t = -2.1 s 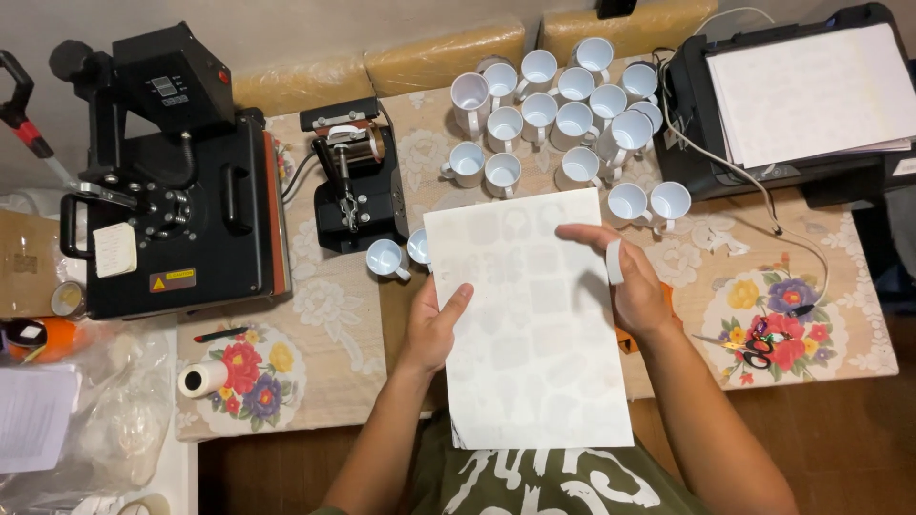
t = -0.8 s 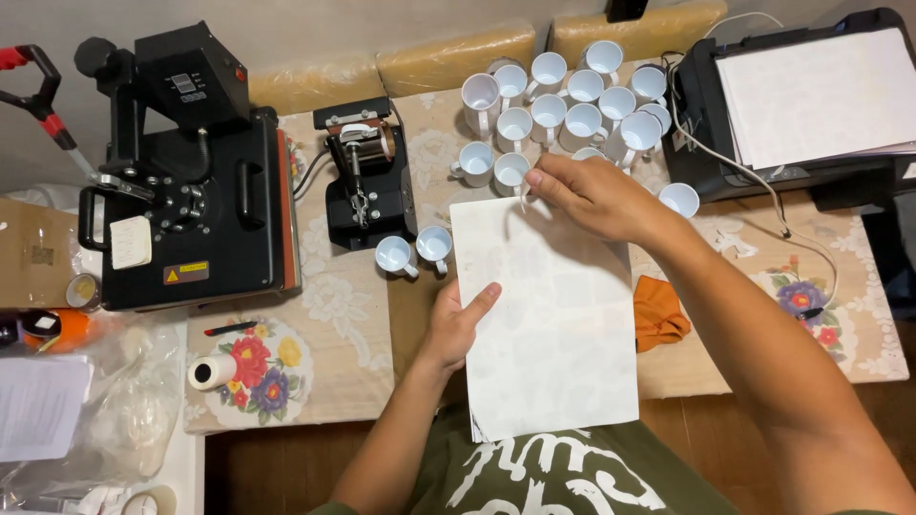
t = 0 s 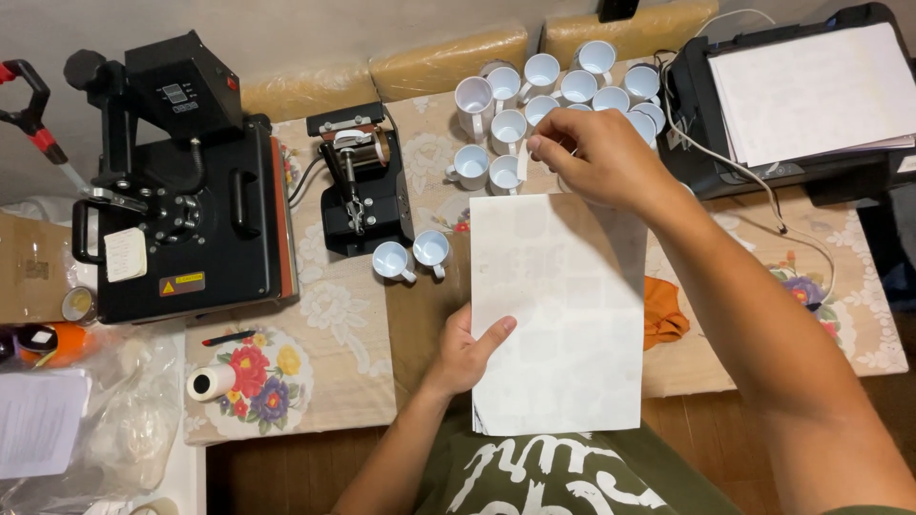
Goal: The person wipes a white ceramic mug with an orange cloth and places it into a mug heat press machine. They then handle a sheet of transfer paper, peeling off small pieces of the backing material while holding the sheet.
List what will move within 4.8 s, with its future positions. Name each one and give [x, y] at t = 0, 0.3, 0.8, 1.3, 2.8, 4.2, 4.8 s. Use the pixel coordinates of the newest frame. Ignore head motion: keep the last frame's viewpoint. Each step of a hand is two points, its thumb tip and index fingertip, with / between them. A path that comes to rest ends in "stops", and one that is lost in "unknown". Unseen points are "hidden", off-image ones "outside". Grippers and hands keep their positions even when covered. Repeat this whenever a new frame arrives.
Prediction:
white transfer paper sheet: [557, 313] [556, 313] [560, 315] [561, 318] [558, 309] [538, 290] [536, 294]
small white tape strip: [522, 162] [518, 179] [523, 183] [525, 200] [532, 185] [658, 215] [652, 226]
left hand: [519, 310]/[513, 318] [517, 308]/[510, 320] [519, 308]/[511, 322] [520, 307]/[512, 321] [500, 372]/[504, 333] [431, 300]/[406, 281] [420, 301]/[408, 296]
right hand: [535, 139]/[535, 146] [529, 170]/[522, 172] [532, 180]/[515, 177] [535, 207]/[510, 182] [553, 216]/[544, 191] [645, 249]/[652, 230] [637, 255]/[648, 239]

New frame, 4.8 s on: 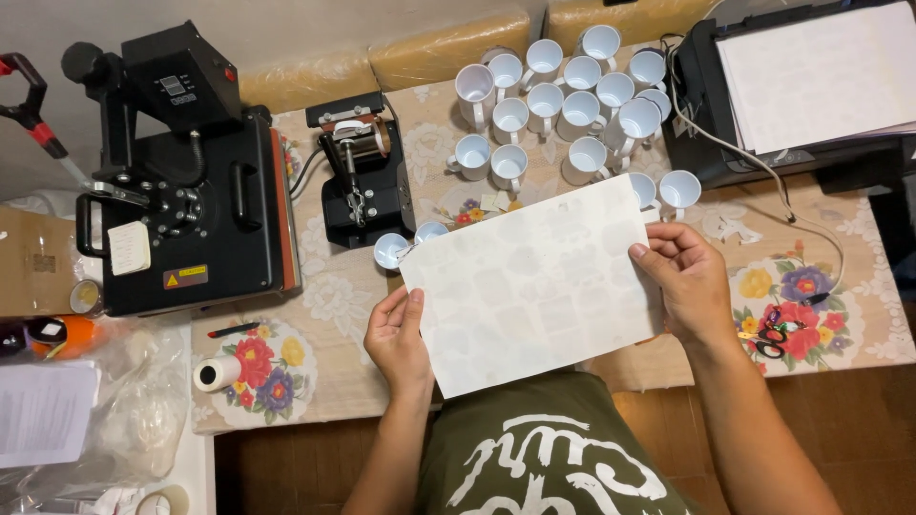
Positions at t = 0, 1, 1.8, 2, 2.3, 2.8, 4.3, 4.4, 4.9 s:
white transfer paper sheet: [532, 286] [525, 286] [530, 295] [530, 298] [532, 302] [535, 312] [517, 295] stops
small white tape strip: [650, 216] [645, 229] [647, 234] [641, 237] [639, 239] hidden hidden hidden hidden
left hand: [416, 293]/[405, 289] [418, 291]/[403, 285] [429, 294]/[431, 276] [428, 295]/[431, 277] [428, 292]/[433, 279] [431, 292]/[437, 281] [407, 297]/[411, 283] [406, 299]/[410, 285] [394, 274]/[401, 266]
right hand: [635, 246]/[646, 230] [636, 249]/[651, 230] [639, 254]/[656, 232] [637, 252]/[654, 232] [658, 240]/[650, 231] [658, 250]/[664, 235] [640, 253]/[657, 224] [636, 256]/[651, 224] [630, 248]/[638, 235]

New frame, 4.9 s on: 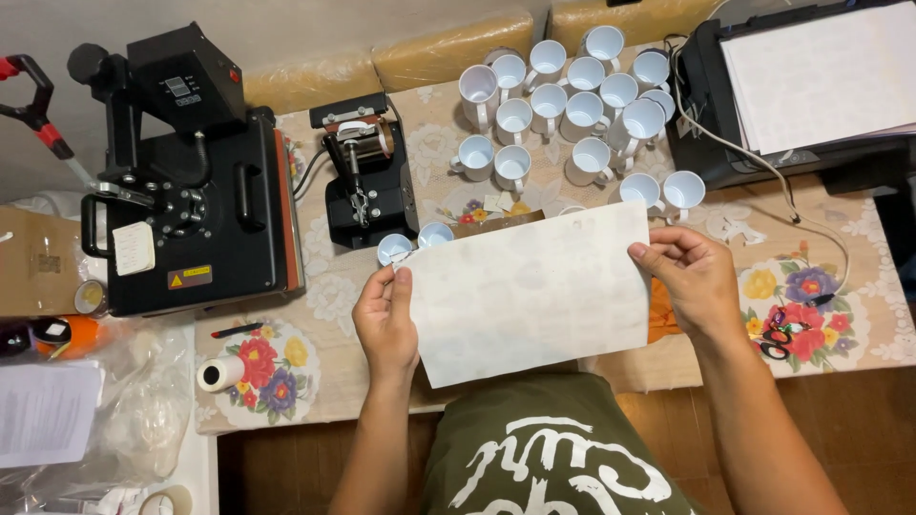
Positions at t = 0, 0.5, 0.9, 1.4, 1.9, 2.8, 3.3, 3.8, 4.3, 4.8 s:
white transfer paper sheet: [527, 295] [506, 219] [518, 215] [531, 250] [527, 248] [511, 258] [523, 268] [522, 250] [503, 218] [517, 213]
left hand: [400, 273]/[407, 265] [358, 254]/[364, 253] [389, 273]/[372, 256] [434, 286]/[436, 265] [443, 271]/[436, 264] [442, 276]/[423, 252] [464, 278]/[456, 246] [468, 262]/[463, 232] [453, 239]/[446, 218] [486, 277]/[475, 252]
right hand: [636, 248]/[644, 235] [623, 245]/[633, 227] [596, 246]/[605, 222] [614, 238]/[608, 211] [608, 244]/[602, 219] [589, 259]/[587, 230] [587, 263]/[591, 226] [583, 286]/[596, 246] [576, 283]/[580, 250] [588, 275]/[596, 256]

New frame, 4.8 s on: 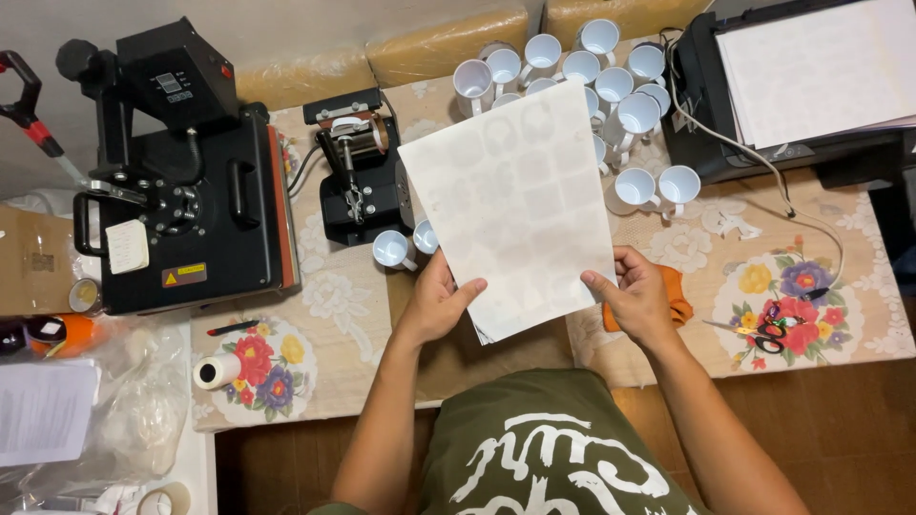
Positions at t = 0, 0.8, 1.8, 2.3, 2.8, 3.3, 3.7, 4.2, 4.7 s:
white transfer paper sheet: [512, 212] [517, 273] [512, 293] [516, 301] stops
small white tape strip: hidden hidden hidden hidden hidden hidden [594, 210] [547, 227] [543, 249]
left hand: [481, 276]/[471, 251] [482, 335]/[479, 325] [482, 340]/[473, 340] [490, 346]/[480, 347] [490, 346]/[483, 347] [486, 347]/[477, 349] [494, 345]/[467, 352] [538, 248]/[527, 229] [540, 262]/[545, 257]
right hand: [584, 273]/[592, 254] [563, 324]/[567, 308] [562, 248]/[564, 230] [560, 249]/[567, 243] [572, 242]/[574, 239] [585, 236]/[580, 231] [591, 201]/[592, 193] [558, 213]/[569, 204] [556, 237]/[558, 228]

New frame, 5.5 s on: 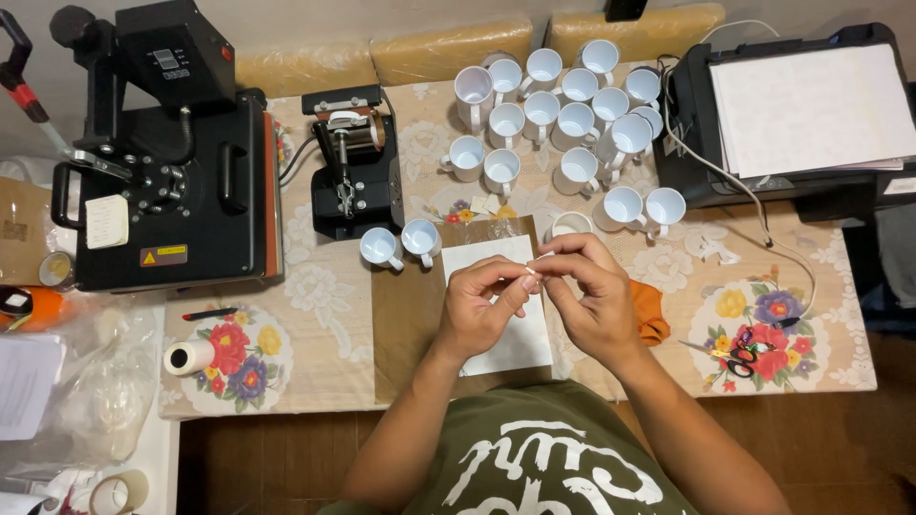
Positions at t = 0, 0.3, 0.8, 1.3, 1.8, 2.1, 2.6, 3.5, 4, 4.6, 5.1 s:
white transfer paper sheet: [498, 308] [498, 308] [498, 308] [498, 308] [498, 308] [498, 308] [498, 308] [493, 306] [499, 307] [495, 304] [478, 313]
small white tape strip: [532, 269] [534, 279] [536, 279] [544, 281] [555, 272] hidden hidden [534, 310] [525, 309] [525, 307] [546, 265]
white tape backing scrap: hidden hidden hidden hidden [604, 303] [620, 289] [740, 248] hidden hidden hidden hidden
left hand: [531, 278]/[539, 280] [529, 284]/[537, 286] [530, 286]/[540, 291] [535, 285]/[546, 288] [538, 283]/[544, 290] [560, 296]/[559, 294] [529, 328]/[520, 322] [461, 301]/[436, 305] [462, 296]/[451, 303] [468, 289]/[461, 283] [447, 297]/[430, 288]
right hand: [547, 269]/[531, 263] [554, 274]/[535, 276] [557, 275]/[540, 277] [559, 271]/[551, 267] [624, 289]/[567, 276] [639, 287]/[603, 264] [757, 244]/[726, 254] [542, 295]/[541, 300] [531, 298]/[535, 307] [535, 298]/[536, 306] [557, 258]/[552, 258]

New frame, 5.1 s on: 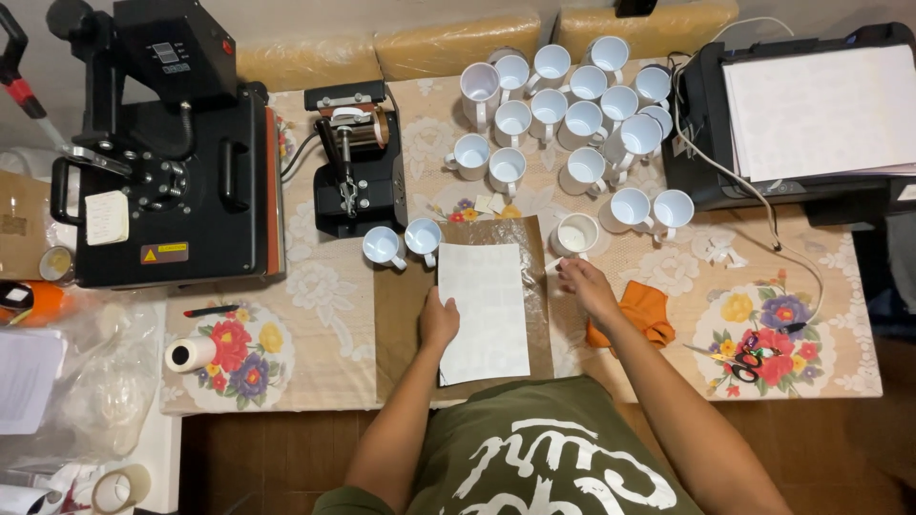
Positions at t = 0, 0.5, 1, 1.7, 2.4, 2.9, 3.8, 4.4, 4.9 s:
white transfer paper sheet: [482, 313] [502, 281] [555, 315] [553, 308] [553, 296] stops
small white tape strip: [552, 266] [596, 201] [599, 187] [605, 160] [611, 179] [608, 180] [613, 187] stops
left hand: [452, 297]/[435, 287] [463, 273]/[458, 256] [499, 286]/[497, 265] [503, 285]/[499, 279] [506, 280]/[502, 277] [504, 280]/[502, 273] [508, 287]/[508, 281] [506, 283]/[505, 275] [503, 280]/[503, 266]
right hand: [564, 260]/[558, 260] [615, 198]/[605, 191] [647, 167]/[609, 166] [617, 148]/[612, 135] [619, 174]/[608, 153] [622, 178]/[607, 161] [615, 183]/[603, 163] [619, 190]/[606, 171] [622, 191]/[610, 171]

